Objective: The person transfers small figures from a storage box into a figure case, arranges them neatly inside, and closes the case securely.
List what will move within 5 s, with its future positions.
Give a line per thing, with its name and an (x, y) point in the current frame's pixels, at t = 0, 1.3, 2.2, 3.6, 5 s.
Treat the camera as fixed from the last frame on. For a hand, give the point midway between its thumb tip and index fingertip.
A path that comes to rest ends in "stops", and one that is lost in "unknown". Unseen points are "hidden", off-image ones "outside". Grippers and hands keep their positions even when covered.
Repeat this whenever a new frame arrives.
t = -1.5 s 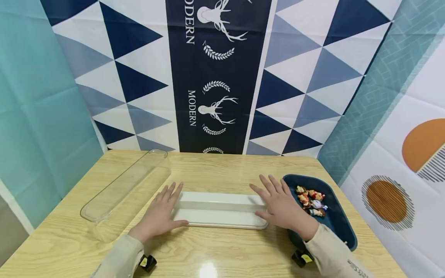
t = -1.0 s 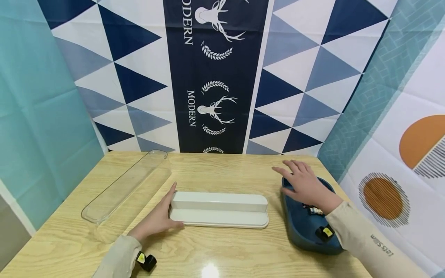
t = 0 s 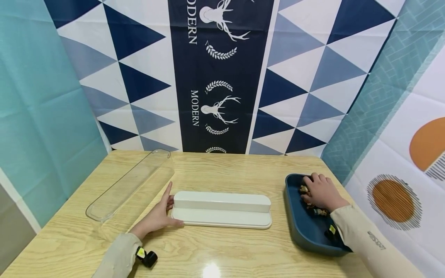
orange striped tiger figure: hidden (305, 191) (285, 171) (246, 177) (198, 204)
right hand: (310, 190) (317, 195) (295, 172) (255, 175) (205, 203)

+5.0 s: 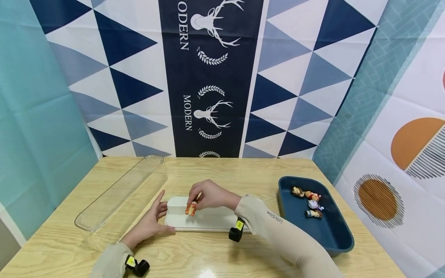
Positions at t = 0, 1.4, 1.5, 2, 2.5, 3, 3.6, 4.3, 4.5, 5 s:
orange striped tiger figure: (191, 208) (186, 217) stops
right hand: (199, 207) (192, 216) (191, 216) (190, 219) (203, 214) (227, 198) (252, 184) (282, 174) (288, 175) (295, 183)

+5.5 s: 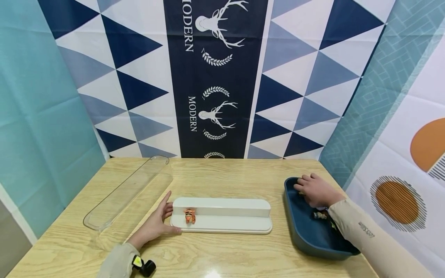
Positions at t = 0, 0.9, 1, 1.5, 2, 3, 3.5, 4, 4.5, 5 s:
brown and cream figure: hidden hidden (301, 189) (299, 178) (286, 175) (261, 178) (251, 181) (237, 187) (226, 197) (214, 207)
right hand: (307, 192) (309, 194) (308, 193) (300, 179) (288, 175) (269, 177) (258, 179) (245, 186) (233, 197) (221, 208)

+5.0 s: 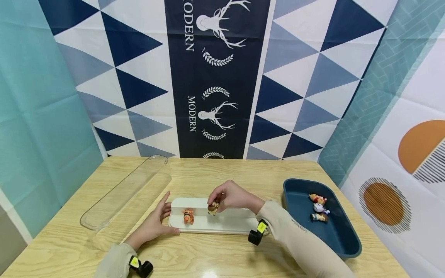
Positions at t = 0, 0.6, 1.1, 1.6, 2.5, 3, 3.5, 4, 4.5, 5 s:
brown and cream figure: (213, 208) (208, 216) stops
right hand: (220, 209) (215, 214) (216, 215) (214, 216) (219, 218) (236, 213) (258, 193) (281, 180) (300, 180) (314, 193)

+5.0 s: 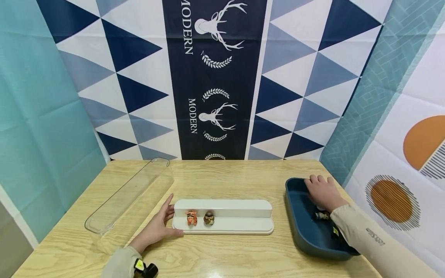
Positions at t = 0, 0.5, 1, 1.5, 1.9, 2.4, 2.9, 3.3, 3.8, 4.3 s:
yellow and red bear figure: hidden hidden hidden hidden (305, 173) (293, 172) (277, 176) (263, 182) (249, 192) (236, 207)
right hand: (315, 191) (319, 197) (319, 197) (318, 189) (311, 173) (298, 169) (283, 173) (270, 179) (256, 190) (243, 205)

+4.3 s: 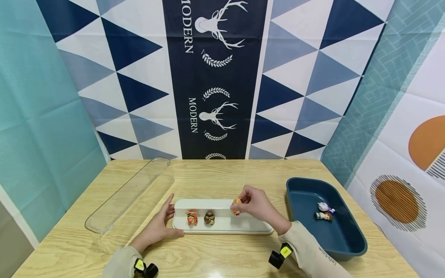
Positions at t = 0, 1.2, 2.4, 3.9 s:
yellow and red bear figure: (236, 207) (228, 218) stops
right hand: (244, 205) (235, 221) (236, 217) (268, 208)

